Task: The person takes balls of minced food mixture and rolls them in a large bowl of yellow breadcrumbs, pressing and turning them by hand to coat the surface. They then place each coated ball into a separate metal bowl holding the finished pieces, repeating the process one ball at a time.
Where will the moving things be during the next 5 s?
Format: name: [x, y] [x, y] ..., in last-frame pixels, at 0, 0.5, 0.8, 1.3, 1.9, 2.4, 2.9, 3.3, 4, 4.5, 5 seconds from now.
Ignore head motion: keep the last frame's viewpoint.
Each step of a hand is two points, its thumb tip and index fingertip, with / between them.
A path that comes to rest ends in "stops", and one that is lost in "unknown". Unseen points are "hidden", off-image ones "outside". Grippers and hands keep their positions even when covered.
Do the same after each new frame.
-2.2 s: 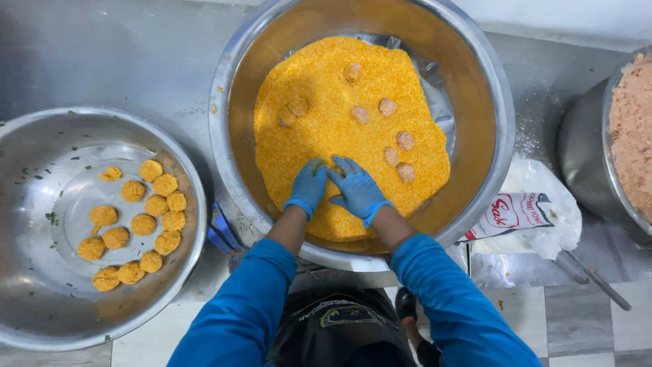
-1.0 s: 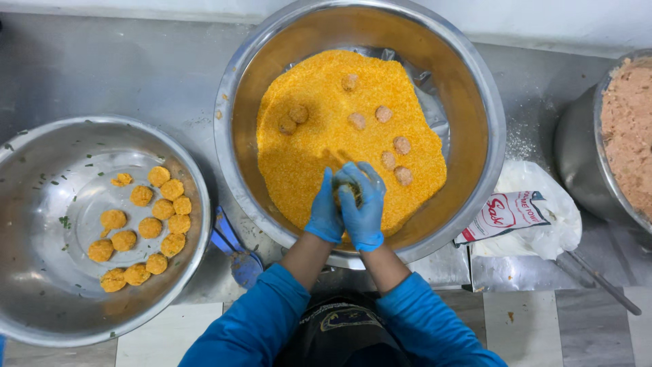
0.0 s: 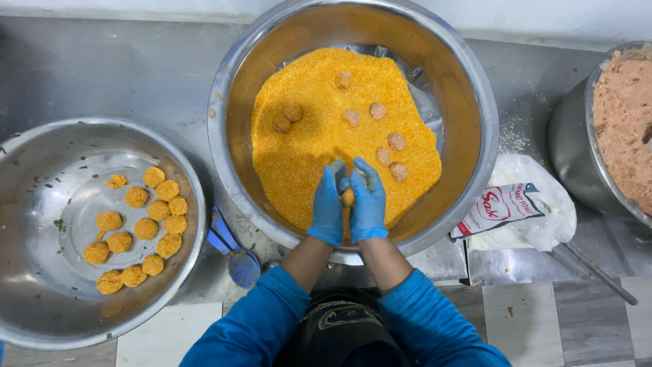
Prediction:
breadcrumb-coated mince ball: [347, 197] [347, 193] [351, 192] [349, 190] [351, 186] [352, 193] [349, 193] [346, 195] [334, 192] [318, 191] [343, 194]
left hand: [331, 171]/[346, 166] [331, 171]/[342, 162] [345, 172]/[351, 164] [344, 167]/[355, 163] [356, 177]/[355, 162] [348, 170]/[354, 160] [355, 179]/[358, 166] [330, 170]/[349, 167] [317, 167]/[335, 176] [306, 177]/[315, 174] [326, 182]/[331, 172]
right hand: [355, 176]/[354, 164] [359, 170]/[351, 163] [370, 178]/[360, 166] [373, 175]/[366, 163] [373, 175]/[365, 164] [371, 179]/[368, 163] [369, 179]/[369, 161] [359, 180]/[359, 164] [358, 173]/[361, 156] [337, 200]/[338, 189] [360, 175]/[344, 172]

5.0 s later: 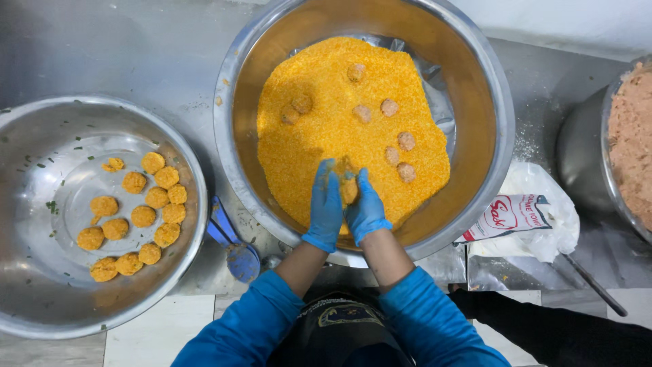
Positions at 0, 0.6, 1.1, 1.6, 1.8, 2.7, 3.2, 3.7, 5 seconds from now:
breadcrumb-coated mince ball: [347, 190] [353, 191] [359, 191] [357, 195] [355, 191] [359, 192] [361, 191] [259, 166] [65, 219]
left hand: [331, 177]/[336, 166] [350, 180]/[364, 174] [352, 174]/[356, 164] [351, 176]/[360, 169] [338, 174]/[350, 161] [342, 165]/[364, 173] [341, 170]/[357, 177] [248, 151]/[257, 151] [357, 209]/[344, 183]
right hand: [366, 171]/[349, 167] [379, 176]/[360, 168] [383, 173]/[368, 163] [383, 176]/[370, 164] [380, 171]/[363, 165] [396, 177]/[377, 162] [411, 174]/[395, 161] [375, 199]/[373, 188] [399, 179]/[428, 153]

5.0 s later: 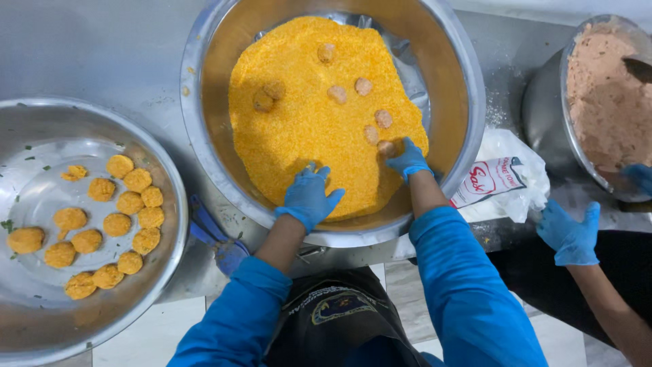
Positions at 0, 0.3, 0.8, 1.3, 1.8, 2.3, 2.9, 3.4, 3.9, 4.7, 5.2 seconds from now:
breadcrumb-coated mince ball: [387, 149] [386, 149] [368, 163] [318, 178] hidden hidden [330, 165] [337, 172] [336, 186] [327, 182] [327, 181]
left hand: [340, 193]/[324, 169] [333, 198]/[314, 165] [334, 177]/[322, 164] [302, 157]/[319, 163] [315, 154]/[329, 159] [296, 153]/[319, 151] [311, 154]/[327, 143] [312, 161]/[334, 156] [316, 166]/[330, 157] [313, 160]/[332, 161] [315, 161]/[330, 160]
right hand: [378, 159]/[402, 131] [369, 161]/[392, 134] [355, 177]/[356, 158] [342, 200]/[347, 168] [337, 173]/[333, 162] [332, 196]/[337, 173] [349, 158]/[339, 150] [344, 159]/[338, 155] [347, 161]/[337, 153] [353, 170]/[345, 157] [341, 170]/[340, 154]

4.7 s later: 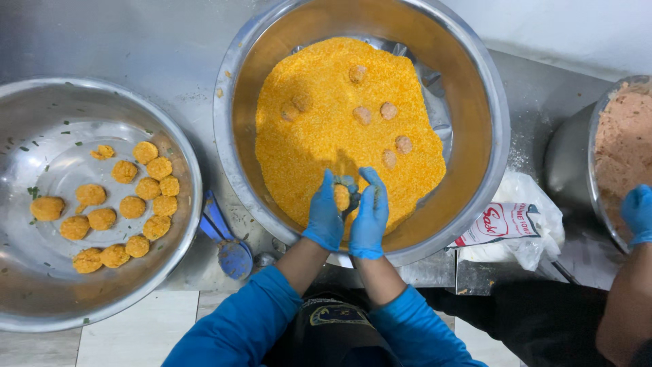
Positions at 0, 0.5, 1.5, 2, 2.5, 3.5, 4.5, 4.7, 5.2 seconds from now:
breadcrumb-coated mince ball: [341, 197] [342, 197] [342, 204] [346, 201] [355, 202] hidden [56, 248] stops
left hand: [331, 174]/[350, 177] [332, 175]/[347, 176] [323, 175]/[345, 171] [321, 176]/[347, 171] [343, 184]/[352, 166] [98, 181]/[95, 178] [338, 190]/[325, 163] [347, 181]/[343, 165] [361, 200]/[354, 182]
right hand: [369, 189]/[363, 176] [357, 188]/[358, 172] [369, 186]/[355, 179] [388, 183]/[364, 174] [388, 178]/[369, 172] [357, 226]/[360, 208] [339, 190]/[361, 163] [338, 180]/[346, 172] [388, 162]/[398, 146]

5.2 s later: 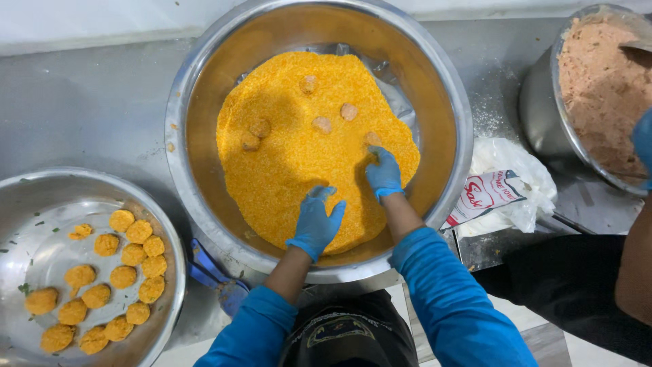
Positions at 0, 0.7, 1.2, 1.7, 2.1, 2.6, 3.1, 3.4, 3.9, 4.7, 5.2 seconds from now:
breadcrumb-coated mince ball: [371, 156] hidden hidden [318, 196] [316, 204] [324, 200] [320, 208] [324, 207] [315, 209] [322, 197] [328, 206]
left hand: [343, 204]/[333, 188] [305, 189]/[304, 186] [297, 185]/[299, 182] [296, 184]/[305, 180] [311, 178]/[330, 181] [300, 186]/[325, 182] [298, 188]/[321, 177] [314, 180]/[336, 189] [305, 181]/[322, 180] [329, 194]/[324, 177] [324, 184]/[332, 179]
right hand: [363, 158]/[369, 139] [333, 201]/[341, 181] [329, 203]/[332, 186] [311, 203]/[308, 190] [344, 185]/[331, 174] [328, 192]/[325, 183] [330, 185]/[325, 174] [351, 183]/[336, 176] [344, 184]/[338, 171] [347, 178]/[329, 174] [355, 181]/[339, 173]

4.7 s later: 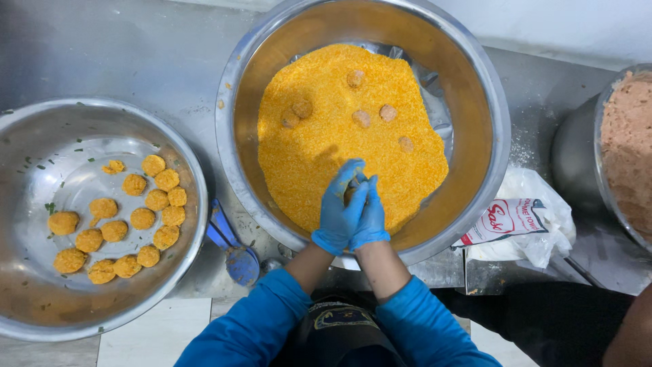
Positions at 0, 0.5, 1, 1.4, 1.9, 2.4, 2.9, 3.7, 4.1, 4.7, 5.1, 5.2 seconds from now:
breadcrumb-coated mince ball: [354, 188] [357, 198] [349, 195] [345, 199] [357, 204] [360, 197] [347, 199] [304, 171] [125, 174] [83, 187] stops
left hand: [359, 187]/[357, 170] [353, 178]/[360, 175] [344, 176]/[353, 177] [332, 171]/[356, 177] [329, 175]/[350, 172] [338, 178]/[349, 164] [331, 176]/[353, 182] [297, 153]/[303, 152] [121, 149]/[120, 149] [121, 139]/[119, 135] [347, 192]/[331, 166] [352, 189]/[336, 165]
right hand: [374, 179]/[356, 171] [382, 183]/[368, 172] [383, 183]/[366, 171] [376, 182]/[367, 170] [381, 180]/[365, 171] [387, 175]/[365, 171] [389, 185]/[381, 172] [390, 192]/[389, 181] [374, 230]/[378, 213] [367, 239]/[371, 224] [352, 197]/[382, 167] [350, 187]/[379, 162]

